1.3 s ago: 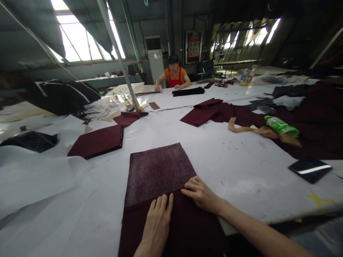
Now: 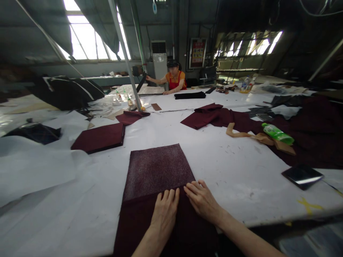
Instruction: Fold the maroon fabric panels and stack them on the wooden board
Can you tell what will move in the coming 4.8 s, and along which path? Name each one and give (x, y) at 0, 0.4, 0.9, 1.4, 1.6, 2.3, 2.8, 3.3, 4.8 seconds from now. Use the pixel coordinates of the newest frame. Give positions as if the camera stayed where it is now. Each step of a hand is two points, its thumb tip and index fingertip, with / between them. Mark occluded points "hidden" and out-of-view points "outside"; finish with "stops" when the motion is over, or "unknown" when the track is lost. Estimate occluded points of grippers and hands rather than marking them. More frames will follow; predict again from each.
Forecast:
maroon fabric panel: (169, 228) (161, 237) outside outside hidden hidden outside outside outside
left hand: (170, 203)/(178, 189) (124, 222)/(129, 209) (149, 221)/(155, 219) outside unknown
right hand: (191, 194)/(184, 189) (192, 192)/(192, 192) (175, 248)/(171, 213) unknown

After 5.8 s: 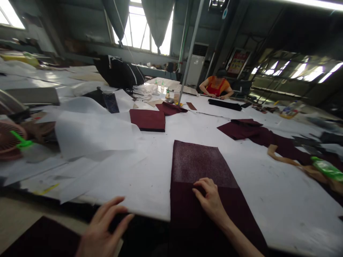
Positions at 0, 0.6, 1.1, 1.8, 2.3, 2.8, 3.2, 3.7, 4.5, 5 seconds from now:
maroon fabric panel: (213, 220) (215, 216) (216, 218) (218, 220) (212, 214) (213, 212) (213, 214) (213, 214) (216, 214) (218, 218)
left hand: (141, 211)/(137, 208) (189, 192)/(188, 180) (192, 193)/(191, 188) (193, 197)/(190, 185) (181, 184)/(182, 182) (177, 185)/(176, 184) (180, 184)/(182, 182) (177, 187)/(180, 188) (174, 187)/(178, 181) (181, 195)/(187, 183)
right hand: (195, 189)/(195, 188) (196, 188)/(196, 189) (202, 193)/(203, 186) (202, 187)/(200, 182) (196, 184)/(192, 184) (198, 186)/(190, 185) (198, 186)/(190, 185) (197, 187)/(189, 185) (197, 187)/(189, 185) (201, 187)/(193, 184)

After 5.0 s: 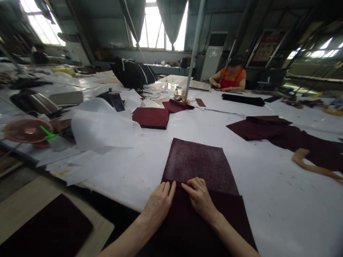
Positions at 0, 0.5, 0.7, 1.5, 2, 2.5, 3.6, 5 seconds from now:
maroon fabric panel: (201, 225) (201, 225) (200, 225) (205, 227) (207, 225) (207, 222) (204, 226) outside
left hand: (166, 195)/(175, 182) (170, 196)/(181, 184) (173, 196)/(183, 185) (189, 199)/(200, 190) (201, 201)/(212, 192) (212, 203)/(221, 195) (185, 196)/(193, 188) outside/(114, 243)
right hand: (187, 189)/(179, 184) (200, 192)/(192, 187) (204, 193)/(196, 188) (222, 198)/(213, 193) (234, 201)/(225, 194) (242, 204)/(234, 197) (242, 210)/(236, 199) (126, 244)/(131, 238)

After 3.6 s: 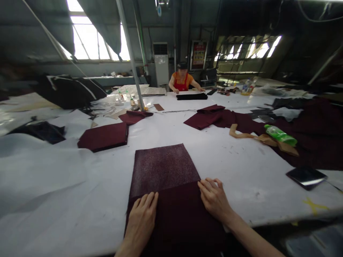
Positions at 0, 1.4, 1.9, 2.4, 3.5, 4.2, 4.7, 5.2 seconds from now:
maroon fabric panel: (174, 224) outside hidden outside outside outside outside outside
left hand: (152, 206)/(159, 194) outside unknown
right hand: (201, 191)/(196, 184) outside unknown

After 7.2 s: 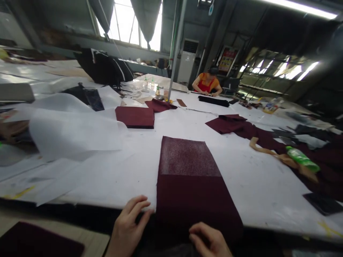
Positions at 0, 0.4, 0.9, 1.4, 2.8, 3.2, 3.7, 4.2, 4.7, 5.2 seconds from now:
maroon fabric panel: (197, 206) (198, 204) (199, 200) (198, 201) (202, 201) (201, 202) (202, 206) (198, 201) stops
left hand: (150, 211)/(150, 204) (188, 185)/(188, 176) (189, 182)/(188, 172) (189, 183)/(188, 170) (184, 181)/(186, 173) (190, 183)/(189, 182) (191, 185)/(187, 180) (172, 178)/(172, 173) (163, 176)/(167, 175) (163, 179)/(167, 176)
right hand: (196, 229)/(194, 230) (201, 180)/(199, 181) (194, 177)/(194, 174) (195, 179)/(195, 179) (198, 183)/(197, 182) (205, 180)/(206, 173) (207, 174)/(206, 169) (181, 174)/(180, 176) (183, 176)/(176, 175) (183, 177)/(175, 175)

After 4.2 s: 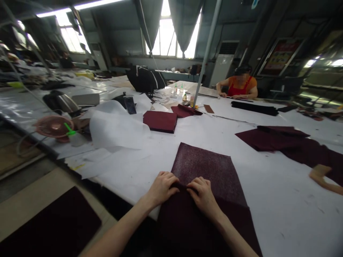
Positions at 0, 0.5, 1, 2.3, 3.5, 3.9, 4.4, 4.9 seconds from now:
maroon fabric panel: (204, 228) (201, 225) (201, 226) (203, 226) (208, 234) (208, 236) (208, 235) (212, 235)
left hand: (179, 190)/(180, 184) (170, 185)/(174, 185) (169, 188)/(174, 186) (163, 187)/(169, 183) (176, 199)/(186, 188) (182, 200)/(193, 190) (190, 203)/(202, 194) (199, 206)/(211, 198)
right hand: (189, 189)/(188, 190) (191, 191)/(183, 188) (191, 193)/(182, 188) (191, 193)/(182, 188) (204, 198)/(196, 191) (211, 200)/(202, 193) (220, 204)/(211, 198) (232, 209)/(223, 201)

